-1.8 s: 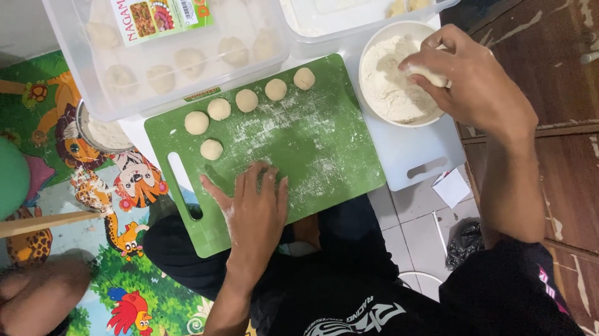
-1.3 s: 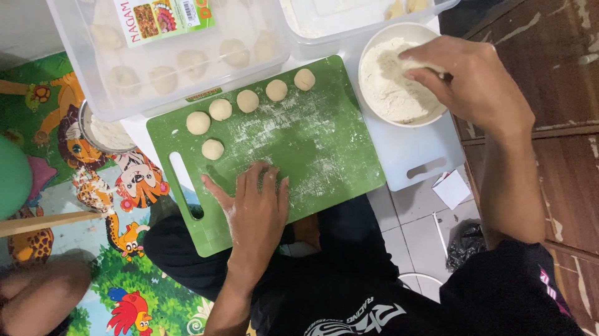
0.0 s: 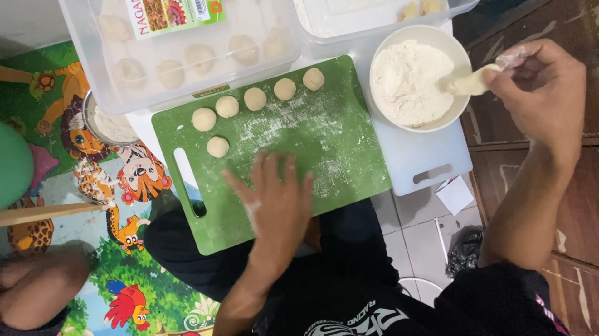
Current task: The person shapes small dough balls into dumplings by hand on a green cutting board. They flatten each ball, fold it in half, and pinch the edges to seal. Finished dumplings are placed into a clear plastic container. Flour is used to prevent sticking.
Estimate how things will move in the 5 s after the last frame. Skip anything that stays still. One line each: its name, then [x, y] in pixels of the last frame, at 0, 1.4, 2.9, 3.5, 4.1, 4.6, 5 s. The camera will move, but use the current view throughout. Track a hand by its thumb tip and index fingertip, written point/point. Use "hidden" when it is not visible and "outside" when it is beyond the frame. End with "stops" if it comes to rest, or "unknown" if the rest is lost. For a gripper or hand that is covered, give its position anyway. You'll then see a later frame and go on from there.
piece of pale dough: [473, 82] [466, 85] [416, 123] [302, 159] [276, 159] [283, 160] [288, 161]
left hand: [310, 173]/[291, 160] [407, 165]/[421, 135] [391, 175]/[385, 137] [317, 176]/[301, 145] [277, 159]/[285, 154] [255, 144]/[258, 184] [279, 155]/[295, 134]
right hand: [488, 68]/[505, 62] [484, 76]/[503, 59] [427, 133]/[447, 113] [315, 172]/[317, 158] [299, 182]/[301, 154] [304, 177]/[306, 147] [309, 171]/[309, 142]

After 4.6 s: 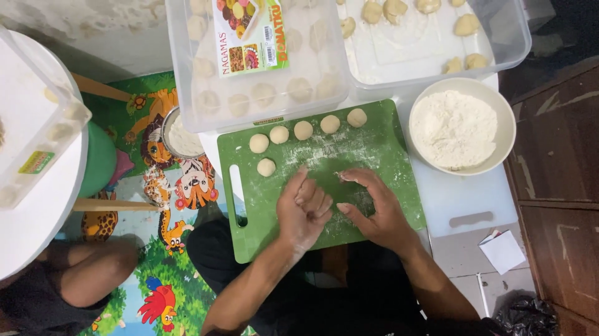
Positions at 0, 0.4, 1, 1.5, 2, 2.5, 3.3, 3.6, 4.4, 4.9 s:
piece of pale dough: [322, 186] [326, 188] [339, 209] [334, 198] [333, 182] [333, 198] [348, 191] [342, 193] [348, 190] [343, 195]
left hand: [299, 169]/[298, 204] [320, 181]/[336, 164] [346, 206]/[332, 170] [337, 201]/[340, 177] [332, 196]/[331, 178] [328, 193]/[326, 193] [339, 205]/[337, 183] [332, 200]/[328, 193] [346, 207]/[339, 184] [338, 199]/[337, 190]
right hand: [339, 204]/[344, 176] [345, 198]/[347, 172] [330, 213]/[327, 191] [336, 201]/[331, 191] [340, 198]/[339, 180] [336, 216]/[336, 180] [349, 196]/[345, 200] [344, 199]/[342, 207] [351, 190]/[349, 197] [346, 200]/[339, 185]

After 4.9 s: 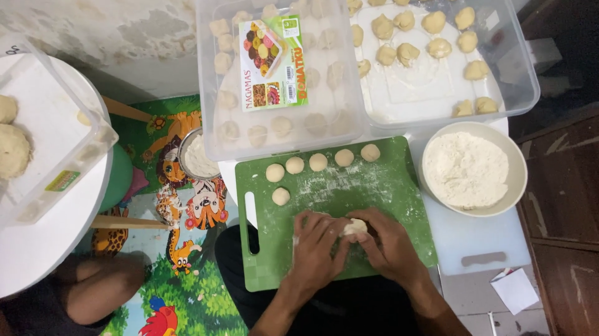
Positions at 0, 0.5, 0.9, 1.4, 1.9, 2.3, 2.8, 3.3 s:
left hand: [350, 232]/[349, 223] [354, 238]/[354, 210] [356, 236]/[355, 220] [348, 226]/[350, 223] [361, 232]/[357, 212] [351, 228]/[353, 215] [351, 227]/[346, 223] [352, 231]/[347, 230]
right hand: [358, 233]/[350, 217] [358, 233]/[358, 238] [365, 229]/[360, 237] [345, 236]/[358, 218] [366, 224]/[354, 205] [352, 236]/[350, 198] [359, 227]/[357, 197] [357, 235]/[360, 226]

